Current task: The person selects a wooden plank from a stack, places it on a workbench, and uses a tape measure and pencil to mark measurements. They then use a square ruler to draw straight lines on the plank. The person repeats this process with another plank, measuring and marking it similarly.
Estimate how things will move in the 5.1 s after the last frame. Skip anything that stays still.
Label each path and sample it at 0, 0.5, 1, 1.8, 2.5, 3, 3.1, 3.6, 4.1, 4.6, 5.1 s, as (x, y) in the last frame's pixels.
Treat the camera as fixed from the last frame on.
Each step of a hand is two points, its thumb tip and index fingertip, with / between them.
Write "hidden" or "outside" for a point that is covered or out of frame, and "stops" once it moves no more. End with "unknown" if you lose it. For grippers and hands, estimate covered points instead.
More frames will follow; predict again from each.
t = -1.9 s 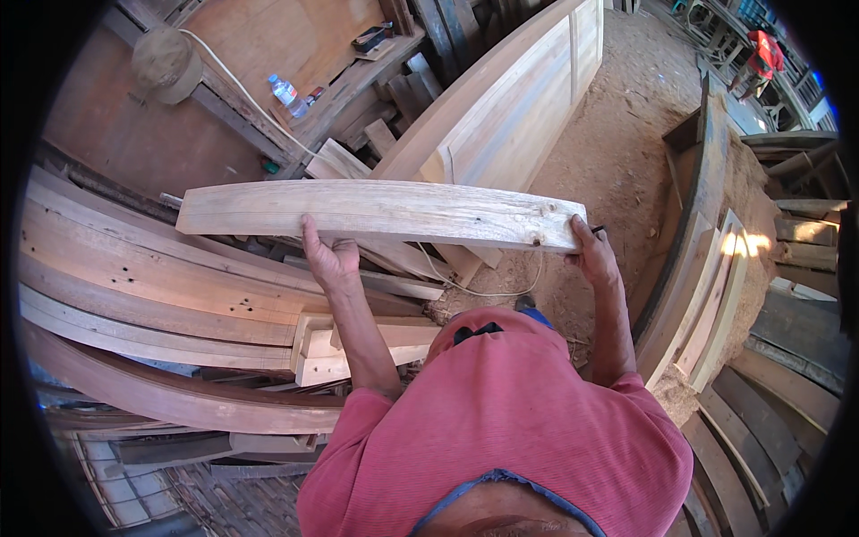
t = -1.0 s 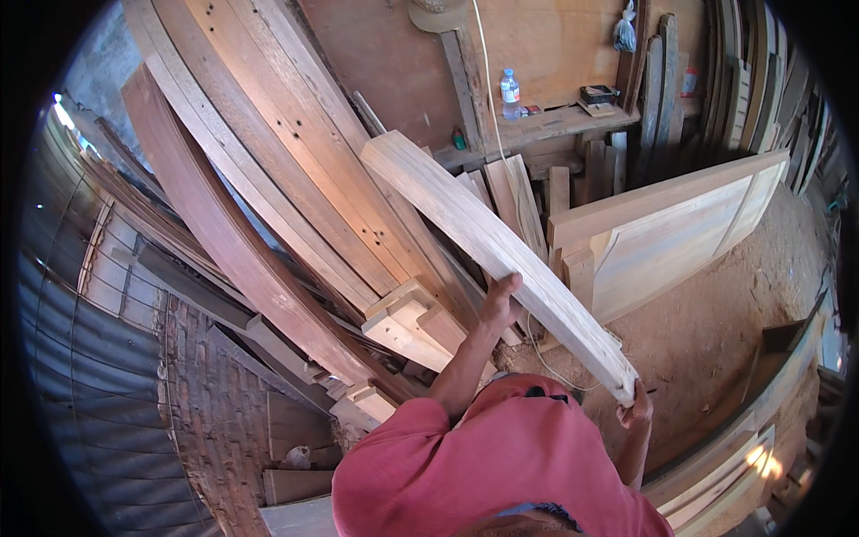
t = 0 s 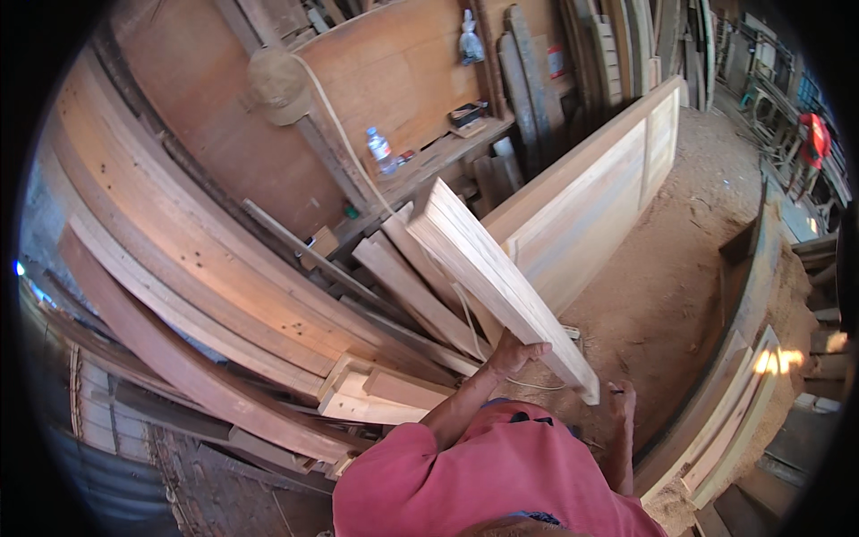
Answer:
pale wooden plank with knot: (517, 298) (545, 302) (515, 323) (567, 348) (555, 344) (536, 355) (555, 356) (668, 391) (698, 470) (686, 447) (670, 444)
black pencil: hidden hidden hidden (680, 354) (703, 380) (640, 386) (602, 385) (670, 409) (704, 467) (696, 436) (687, 433)
left hand: (546, 344)/(543, 321) (568, 363)/(557, 326) (477, 303)/(486, 292) (466, 336)/(498, 341) (463, 329)/(482, 327) (484, 328)/(495, 323) (509, 326)/(521, 325) (666, 374)/(662, 384) (698, 392)/(697, 384) (733, 345)/(737, 326) (735, 348)/(733, 343)
right hand: (609, 387)/(616, 387) (609, 382)/(615, 383) (654, 381)/(649, 381) (662, 361)/(663, 327) (705, 359)/(695, 338) (638, 373)/(655, 358) (591, 389)/(606, 363) (661, 415)/(673, 404) (700, 470)/(704, 469) (692, 440)/(695, 439) (683, 437)/(685, 433)

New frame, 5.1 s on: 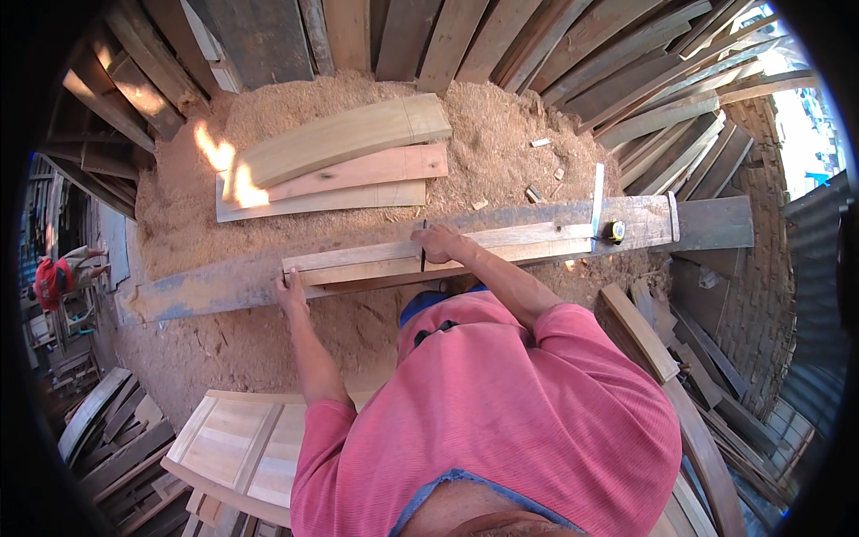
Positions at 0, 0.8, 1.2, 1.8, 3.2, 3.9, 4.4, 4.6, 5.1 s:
pale wooden plank with knot: (443, 244) (427, 244) (433, 246) (432, 233) (359, 255) (314, 254) (304, 266) (351, 252) (379, 229)
black pencil: (423, 246) (439, 241) (436, 244) (443, 230) (455, 243) (428, 233) (427, 235) (431, 232) (422, 236)
left hand: (291, 269)/(286, 270) (297, 275)/(294, 268) (295, 275)/(293, 268) (294, 276)/(292, 266) (267, 284)/(276, 252) (226, 325)/(216, 269) (225, 336)/(219, 267) (223, 329)/(222, 266) (276, 266)/(288, 219)
right hand: (432, 250)/(423, 245) (428, 253)/(423, 234) (426, 255)/(422, 236) (429, 238)/(436, 221) (446, 262)/(437, 224) (423, 238)/(401, 203) (418, 260)/(399, 204) (424, 257)/(407, 203) (418, 252)/(400, 212)

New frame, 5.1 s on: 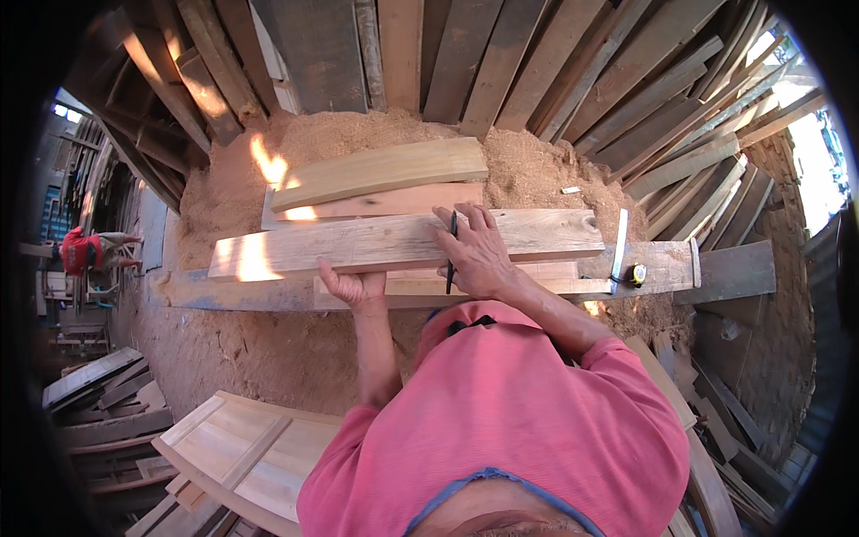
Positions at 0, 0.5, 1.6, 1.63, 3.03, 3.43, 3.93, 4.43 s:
pale wooden plank with knot: (413, 242) (408, 238) (394, 254) (391, 255) (489, 244) (498, 242) (486, 246) (445, 262)
black pencil: (451, 251) (477, 251) (487, 258) (485, 257) hidden hidden hidden (497, 231)
left hand: (317, 260)/(334, 224) (323, 264)/(361, 233) (389, 262)/(386, 249) (382, 262)/(380, 250) (499, 293)/(480, 236) (508, 294)/(495, 234) (483, 301)/(471, 246) (395, 293)/(409, 275)
right hand: (446, 267)/(433, 227) (469, 259)/(460, 229) (463, 276)/(476, 256) (464, 278)/(477, 257) (505, 222)/(501, 215) (511, 224)/(506, 213) (511, 224)/(514, 209) (496, 240)/(492, 205)

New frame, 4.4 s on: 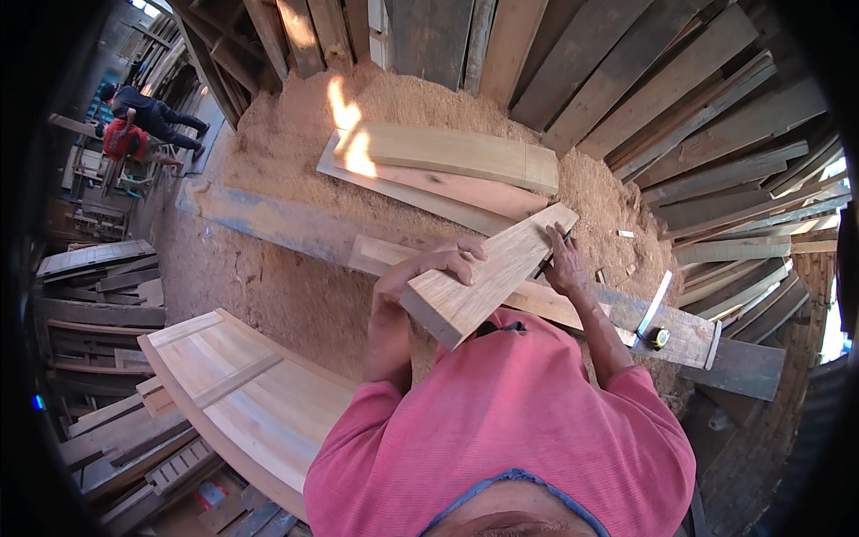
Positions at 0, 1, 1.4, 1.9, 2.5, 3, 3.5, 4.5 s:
pale wooden plank with knot: (499, 268) (507, 251) (505, 227) (507, 222) (507, 219) (443, 212) (434, 215) (435, 216)
black pencil: (552, 252) (593, 222) (612, 230) (598, 241) (578, 245) (578, 251) (533, 228) (526, 250)
left hand: (454, 290)/(472, 275) (439, 274)/(424, 246) (445, 282)/(426, 218) (434, 262)/(427, 213) (417, 258)/(419, 209) (405, 235)/(403, 184) (429, 241)/(403, 175) (425, 243)/(407, 180)
right hand: (547, 261)/(555, 226) (581, 211)/(573, 201) (596, 211)/(588, 196) (582, 222)/(574, 208) (567, 226)/(558, 216) (565, 237)/(545, 233) (511, 218)/(507, 210) (507, 240)/(501, 236)

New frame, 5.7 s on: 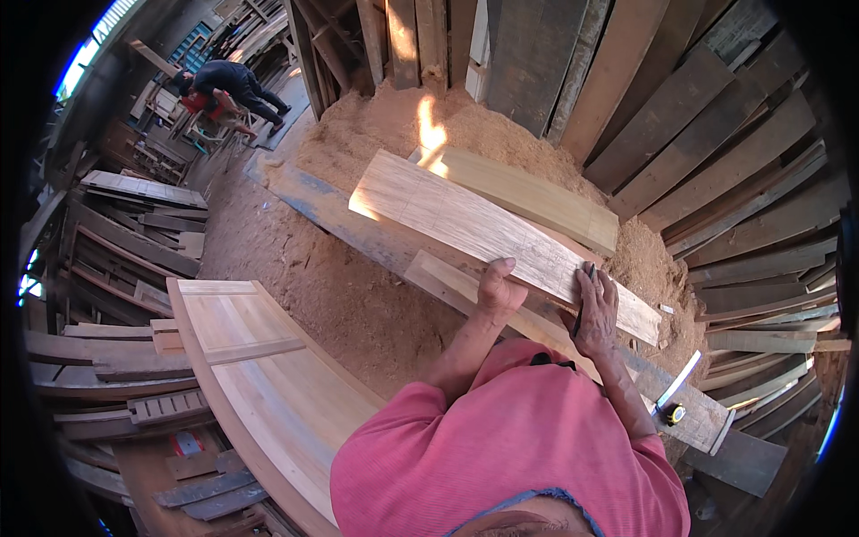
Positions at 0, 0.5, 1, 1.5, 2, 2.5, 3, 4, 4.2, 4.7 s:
pale wooden plank with knot: (510, 246) (516, 257) (529, 276) (529, 262) (567, 283) (538, 273) (547, 280) (506, 281) (512, 274) (536, 278)
black pencil: (582, 301) (580, 305) (588, 313) (607, 314) (625, 315) (652, 322) (679, 330) (657, 322) (660, 318) (682, 328)
left hand: (509, 264)/(512, 228) (510, 264)/(520, 237) (528, 257)/(529, 245) (489, 263)/(478, 236) (539, 306)/(533, 267) (520, 282)/(526, 253) (402, 235)/(421, 233) (422, 239)/(435, 231) (428, 239)/(440, 231) (424, 247)/(439, 238)
right hand: (566, 312)/(582, 270) (578, 317)/(580, 273) (584, 327)/(581, 292) (616, 324)/(612, 302) (621, 331)/(621, 308) (602, 298)/(597, 279) (671, 320)/(680, 307) (632, 347)/(632, 263) (636, 340)/(636, 260) (665, 320)/(670, 289)

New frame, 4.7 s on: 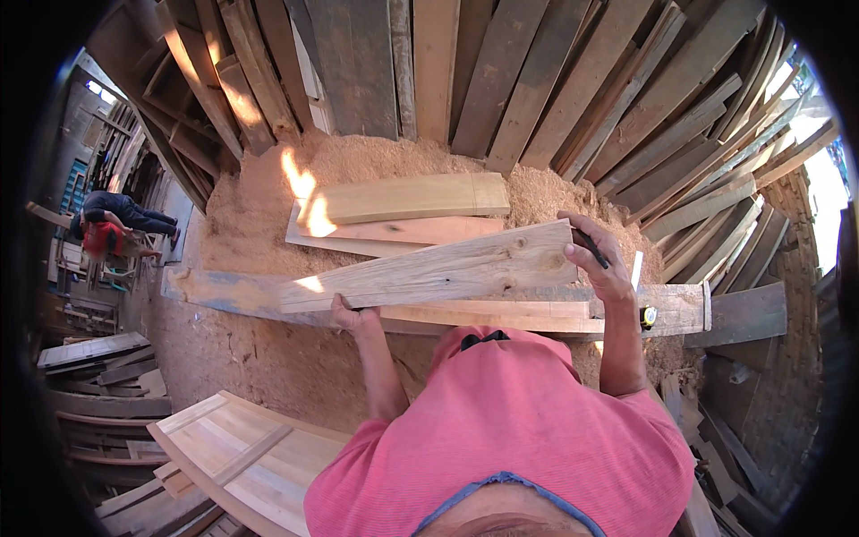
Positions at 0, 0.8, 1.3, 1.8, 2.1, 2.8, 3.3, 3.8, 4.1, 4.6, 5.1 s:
pale wooden plank with knot: (432, 273) (380, 252) (394, 238) (388, 246) (393, 250) (391, 261) (392, 245) (390, 234) (386, 234) stops
black pencil: (591, 247) (539, 239) (503, 242) (508, 243) (513, 244) (523, 271) (515, 240) (493, 232) (492, 236) stops
left hand: (330, 293)/(341, 278) (367, 272)/(379, 242) (360, 259)/(355, 224) (308, 278)/(263, 206) (311, 278)/(260, 207) (273, 287)/(286, 234) (319, 288)/(303, 226) (338, 250)/(310, 216) (336, 256)/(312, 222) (333, 270)/(320, 231) (346, 261)/(346, 228)
right hand: (565, 250)/(562, 217) (516, 254)/(526, 218) (485, 256)/(487, 251) (492, 251)/(502, 258) (495, 252)/(500, 258) (493, 290)/(507, 269) (488, 239)/(507, 250) (464, 231)/(473, 250) (464, 234)/(467, 254) (466, 235)/(480, 252) (469, 236)/(478, 249)

